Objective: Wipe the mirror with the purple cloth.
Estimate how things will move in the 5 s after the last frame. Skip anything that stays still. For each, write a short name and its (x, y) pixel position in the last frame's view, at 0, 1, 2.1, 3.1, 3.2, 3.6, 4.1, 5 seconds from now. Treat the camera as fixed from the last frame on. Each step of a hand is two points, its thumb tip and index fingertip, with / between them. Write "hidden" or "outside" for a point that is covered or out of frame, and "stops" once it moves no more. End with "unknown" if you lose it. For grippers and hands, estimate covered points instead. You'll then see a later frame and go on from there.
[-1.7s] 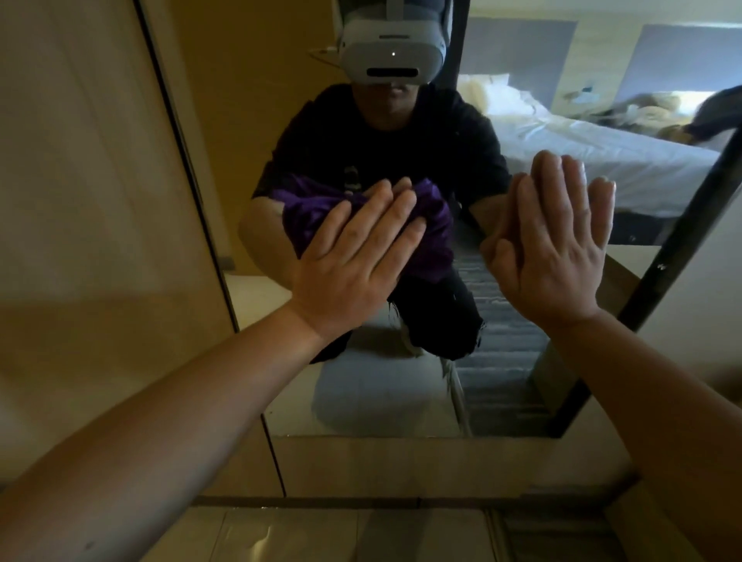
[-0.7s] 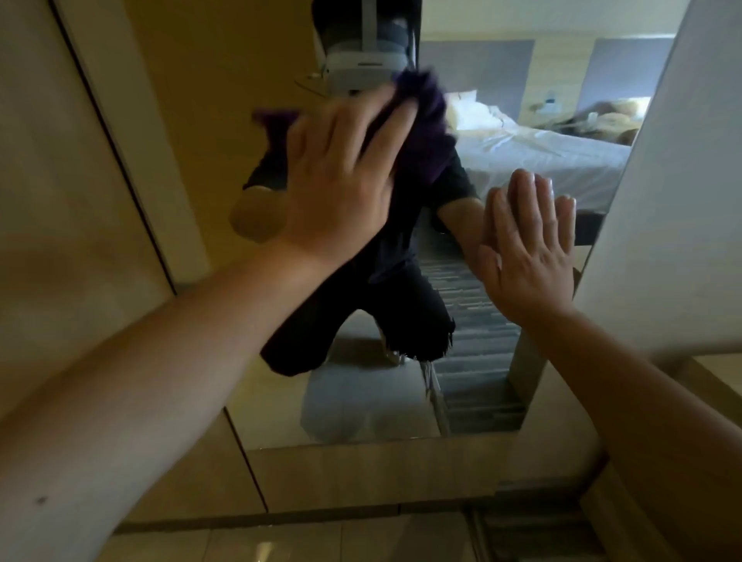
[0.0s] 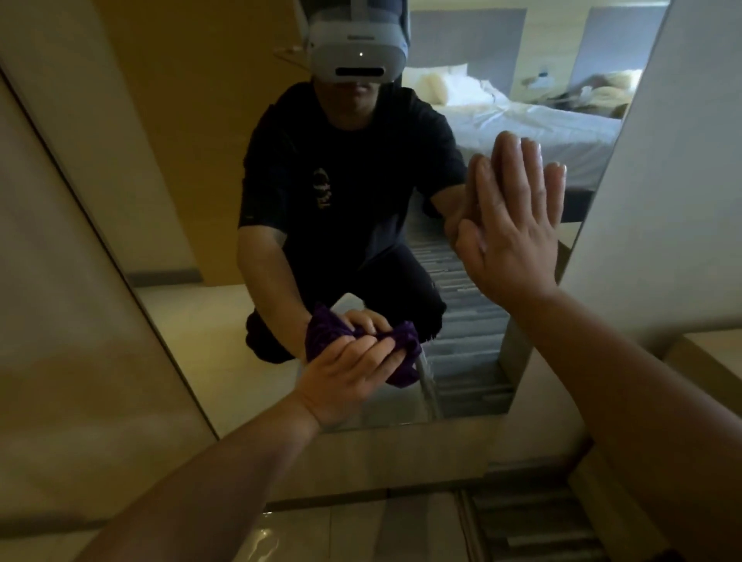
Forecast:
purple cloth: (363, 350) (436, 248) (548, 159) (425, 372) (439, 379) (498, 377) (389, 414) (238, 406)
left hand: (376, 359)/(400, 338) (455, 258)/(478, 239) (577, 165)/(600, 144) (435, 400)/(456, 386) (450, 407)/(469, 398) (495, 409)/(527, 395) (375, 430)/(410, 433) (249, 426)/(273, 410)
right hand: (469, 209)/(488, 151) (527, 220)/(557, 168) (592, 205)/(627, 161) (534, 287)/(538, 240) (525, 290)/(524, 246) (522, 281)/(523, 241) (519, 280)/(527, 241) (501, 295)/(531, 246)

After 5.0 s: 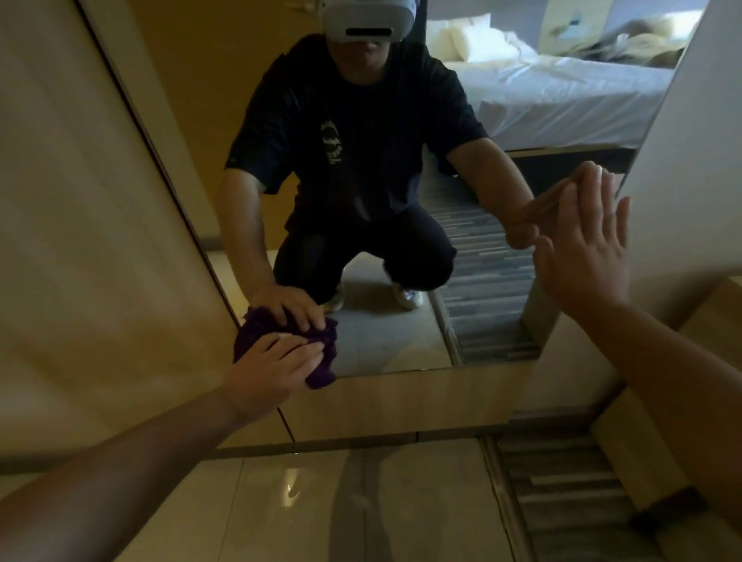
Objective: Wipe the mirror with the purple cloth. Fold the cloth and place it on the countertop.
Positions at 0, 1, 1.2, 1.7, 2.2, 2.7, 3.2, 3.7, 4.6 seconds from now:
purple cloth: (285, 345) (280, 354) (273, 345) (259, 336) (286, 408) (297, 392) (361, 391) (400, 332) hidden
left hand: (297, 363)/(317, 351) (288, 363)/(310, 349) (278, 350)/(298, 334) (270, 339)/(279, 320) (271, 430)/(273, 396) (269, 384)/(272, 381) (332, 372)/(338, 376) (393, 345)/(379, 326) unknown
right hand: (544, 233)/(578, 181) (499, 243)/(516, 194) (481, 253)/(497, 195) (385, 273)/(374, 231) (384, 273)/(368, 231) (386, 274)/(369, 230) (385, 272)/(372, 229) (401, 322)/(400, 280) unknown

